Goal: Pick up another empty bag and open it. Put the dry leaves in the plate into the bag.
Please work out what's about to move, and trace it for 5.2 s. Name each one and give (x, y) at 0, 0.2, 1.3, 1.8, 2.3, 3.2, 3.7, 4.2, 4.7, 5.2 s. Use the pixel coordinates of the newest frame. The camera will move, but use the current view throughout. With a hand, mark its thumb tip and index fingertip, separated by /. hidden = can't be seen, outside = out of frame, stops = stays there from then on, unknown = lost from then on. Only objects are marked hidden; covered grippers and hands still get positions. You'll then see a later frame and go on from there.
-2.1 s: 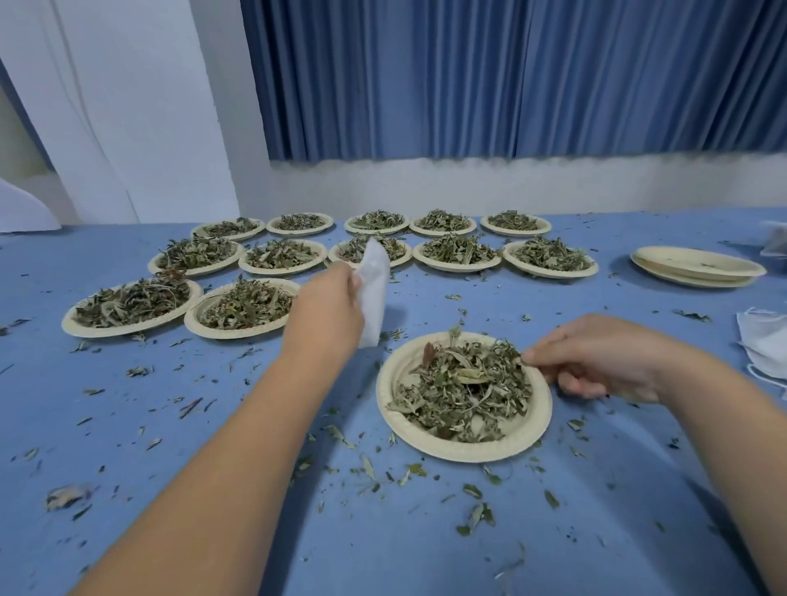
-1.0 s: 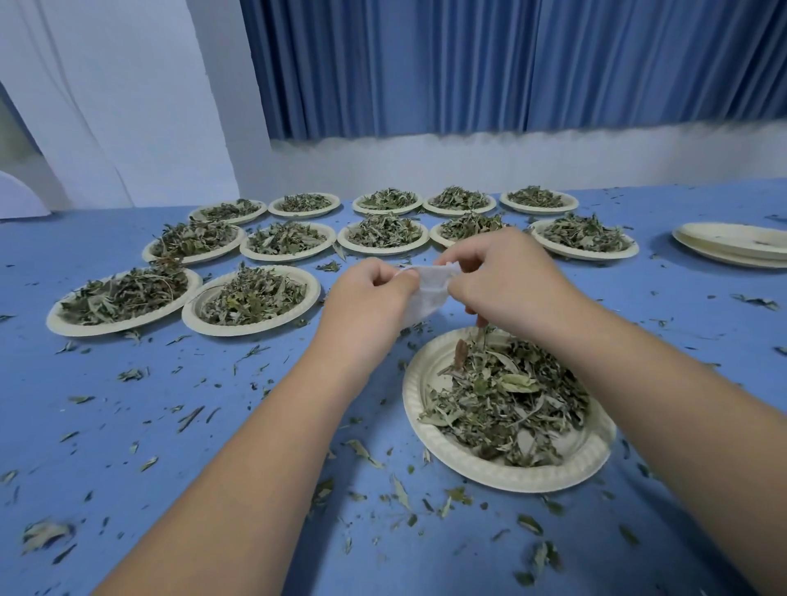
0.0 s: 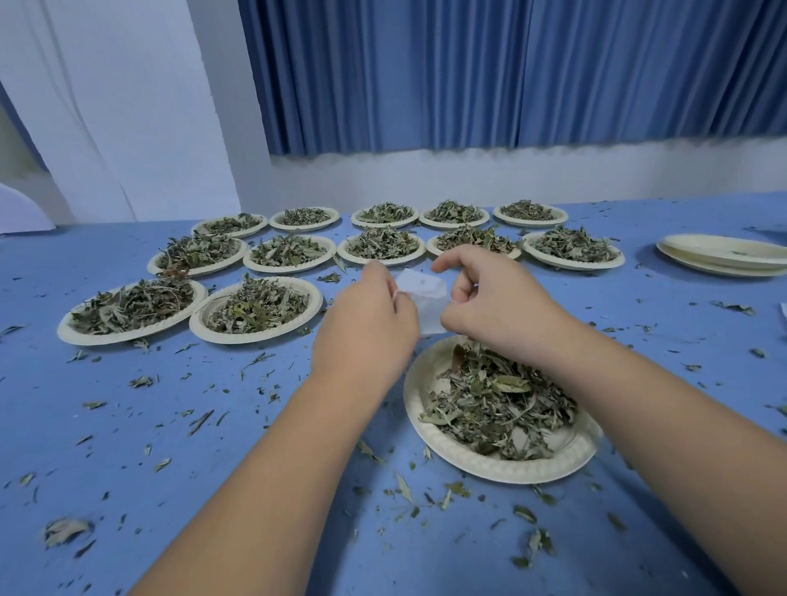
small white mesh bag: (424, 301) (431, 302) (443, 317) (446, 320) (443, 327) (462, 349) (452, 345) (442, 344) (453, 344) (453, 336)
handful of dry leaves: hidden hidden (490, 373) (519, 345) (491, 344) (489, 340) (478, 340) (472, 321) (475, 330) (471, 321)
left hand: (398, 286)/(391, 297) (409, 284)/(420, 277) (420, 299)/(427, 307) (421, 299)/(429, 308) (459, 317)/(473, 330) (457, 310)/(476, 319) (454, 308)/(466, 321) (437, 304)/(445, 321) (452, 304)/(464, 315) (460, 300)/(471, 311)
right hand: (447, 310)/(426, 272) (456, 308)/(438, 283) (465, 383)/(456, 363) (493, 338)/(496, 335) (468, 331)/(463, 326) (480, 323)/(465, 315) (471, 322)/(458, 328) (461, 369)/(471, 268) (467, 333)/(462, 318) (463, 325)/(459, 312)

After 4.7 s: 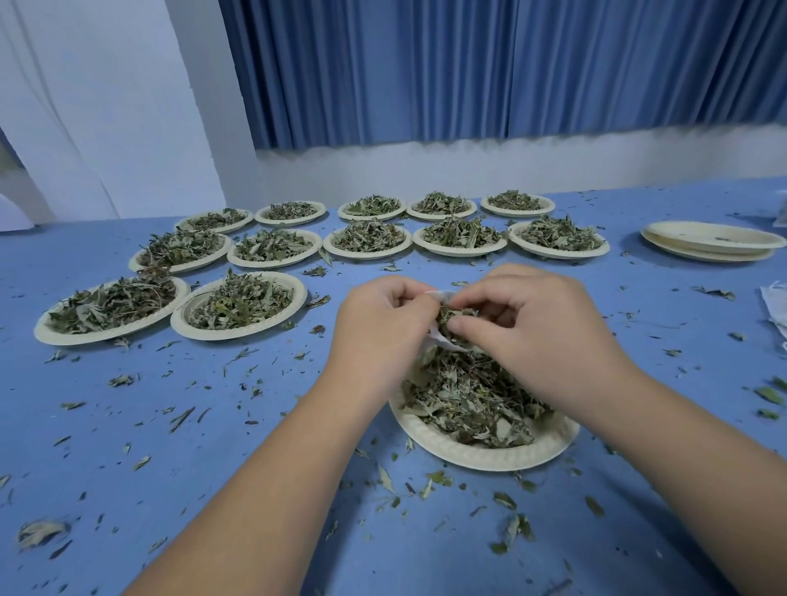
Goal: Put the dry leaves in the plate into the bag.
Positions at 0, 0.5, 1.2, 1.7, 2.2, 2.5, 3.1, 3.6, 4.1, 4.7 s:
small white mesh bag: (434, 334) (433, 326) (435, 321) (434, 307) (407, 308) (412, 287) (423, 304) (438, 316) (345, 341) (336, 353)
handful of dry leaves: (455, 320) (451, 310) hidden hidden (420, 283) (406, 283) (417, 297) (428, 309) hidden hidden
handful of dry leaves: hidden hidden hidden hidden hidden (522, 373) (520, 377) (519, 329) (495, 337) (483, 325)
left hand: (433, 294)/(444, 305) (440, 290)/(451, 300) (436, 283)/(451, 289) (431, 276)/(444, 287) (391, 264)/(401, 271) (381, 257)/(400, 264) (394, 273)/(412, 283) (411, 285)/(423, 300) (455, 312)/(466, 319) (454, 305)/(472, 314)
right hand: (447, 323)/(441, 308) (443, 315)/(439, 302) (438, 303)/(435, 299) (428, 307)/(419, 300) (509, 340)/(486, 312) (509, 409)/(478, 356) (493, 387)/(491, 383) (515, 327)/(498, 316) (479, 344)/(462, 335) (453, 335)/(454, 311)

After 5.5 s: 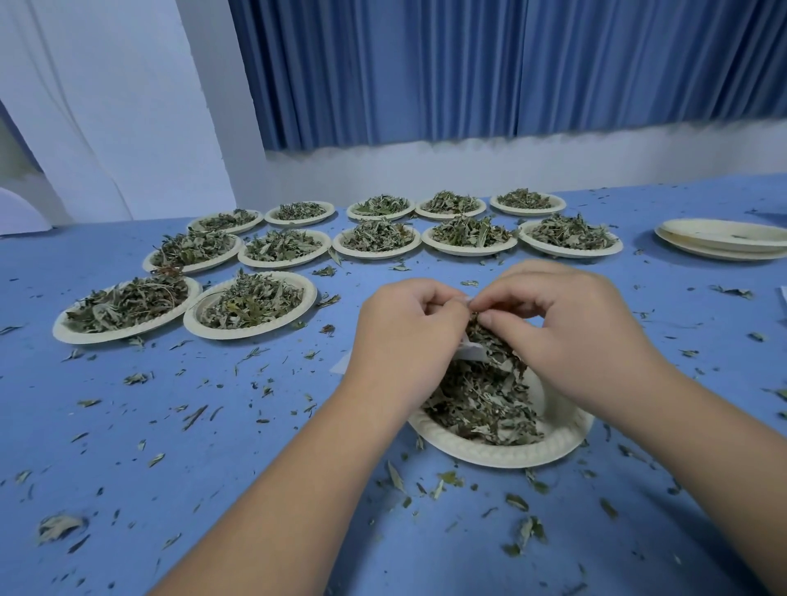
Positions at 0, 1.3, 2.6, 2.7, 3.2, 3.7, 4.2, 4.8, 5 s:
small white mesh bag: (465, 350) (452, 335) (468, 343) (473, 341) (459, 311) (432, 302) (407, 281) stops
handful of dry leaves: (487, 334) (474, 312) hidden hidden hidden hidden hidden hidden hidden
handful of dry leaves: hidden hidden hidden hidden hidden hidden (462, 363) (463, 375) (469, 389)
left hand: (457, 301)/(478, 310) (450, 296)/(466, 301) (457, 299)/(483, 309) (462, 300)/(487, 312) (445, 275)/(463, 287) (408, 264)/(428, 274) (376, 247)/(399, 249) (380, 248)/(398, 250) (381, 251)/(399, 253)
right hand: (478, 317)/(463, 312) (466, 324)/(464, 305) (464, 323)/(454, 318) (468, 319)/(464, 319) (450, 303)/(444, 290) (431, 281)/(431, 285) (418, 377)/(432, 342) (432, 390)/(428, 358) (462, 426)/(421, 352)

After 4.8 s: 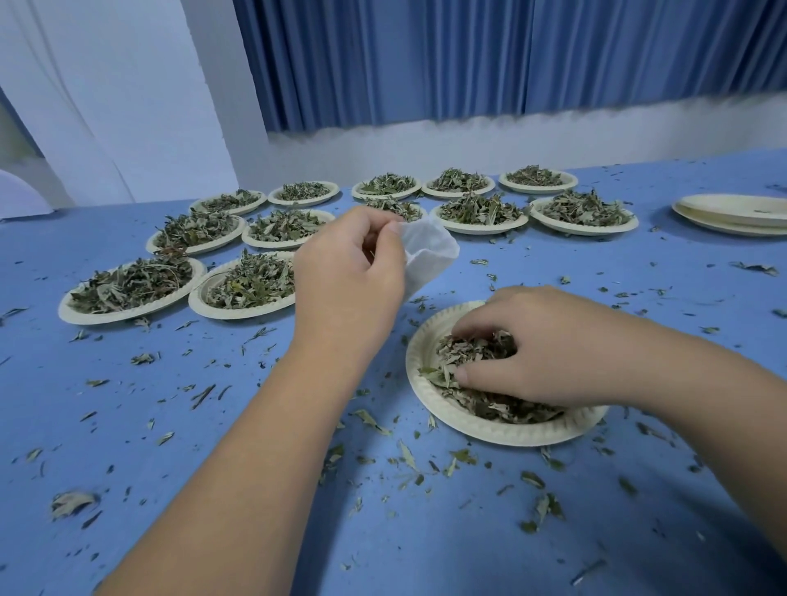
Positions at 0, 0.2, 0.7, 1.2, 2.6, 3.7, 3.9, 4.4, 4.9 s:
small white mesh bag: (423, 256) (424, 258) (439, 273) (445, 277) (364, 314) (350, 334) (465, 319) (453, 299) (464, 307)
handful of dry leaves: (476, 353) (483, 366) (474, 376) (462, 370) (510, 320) (496, 300) (484, 301) (470, 286) (475, 296)
left hand: (390, 220)/(409, 223) (391, 224)/(409, 226) (406, 238)/(420, 243) (413, 244)/(428, 253) (483, 278)/(492, 294) (467, 279)/(488, 294) (453, 269)/(474, 279) (431, 267)/(453, 270) (450, 268)/(471, 276)
right hand: (444, 368)/(439, 336) (475, 403)/(432, 330) (455, 396)/(428, 358) (459, 369)/(431, 366) (503, 314)/(505, 322) (474, 305)/(475, 304) (479, 276)/(471, 267) (483, 323)/(482, 278) (479, 312)/(480, 288)

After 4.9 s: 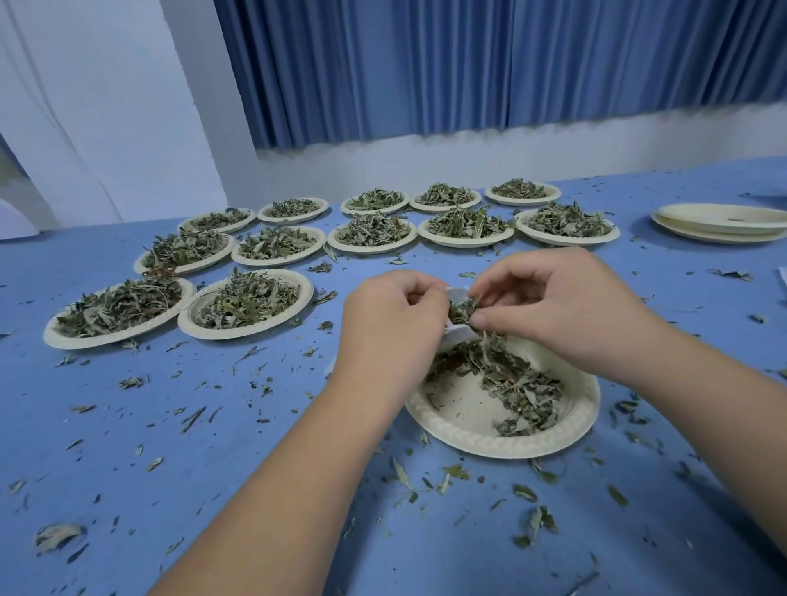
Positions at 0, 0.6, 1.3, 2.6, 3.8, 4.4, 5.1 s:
small white mesh bag: (453, 322) (446, 317) (446, 312) (477, 326) (478, 317) (475, 323) (487, 298)
handful of dry leaves: (462, 311) (458, 298) (453, 293) hidden hidden hidden hidden
left hand: (438, 284)/(458, 291) (423, 273)/(445, 281) (422, 272)/(446, 275) (463, 284)/(483, 296) (468, 280)/(489, 298) (458, 275)/(483, 289) (479, 267)/(501, 282)
right hand: (467, 326)/(467, 303) (466, 318)/(459, 262) (474, 324)/(472, 301) (468, 322)/(472, 291) (464, 307)/(486, 274) (463, 300)/(461, 295) (470, 310)/(468, 296)

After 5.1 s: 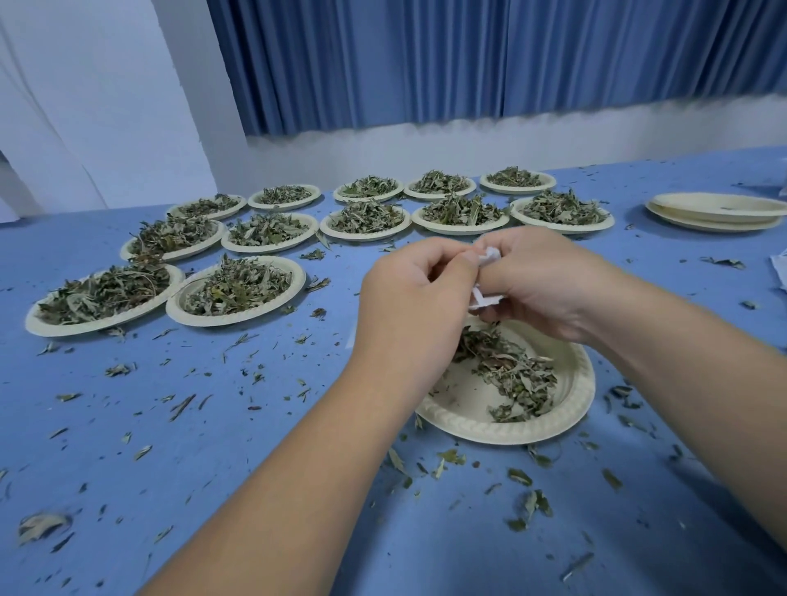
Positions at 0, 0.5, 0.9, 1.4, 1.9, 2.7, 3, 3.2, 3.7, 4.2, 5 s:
small white mesh bag: (483, 283) (458, 283) (433, 265) (419, 262) (434, 280) (455, 306) (466, 319) (474, 324) (358, 316) (348, 322) (346, 327)
handful of dry leaves: hidden (513, 375) (513, 375) (501, 386) (490, 384) (520, 317) (512, 322) (502, 323) (510, 326) (496, 305) (482, 298)
left hand: (475, 251)/(497, 265) (433, 243)/(456, 253) (398, 220)/(422, 224) (382, 219)/(407, 223) (403, 240)/(420, 242) (433, 266)/(452, 274) (456, 278)/(477, 283) (471, 284)/(488, 296) (484, 292)/(505, 306) (470, 278)/(495, 291) (465, 275)/(491, 282)
right hand: (465, 296)/(464, 281) (479, 275)/(473, 285) (522, 419)/(455, 344) (495, 418)/(445, 378) (486, 400)/(460, 389) (520, 337)/(501, 319) (496, 332)/(484, 323) (494, 330)/(482, 331) (486, 324)/(495, 337) (469, 315)/(475, 312) (469, 319)/(481, 302)

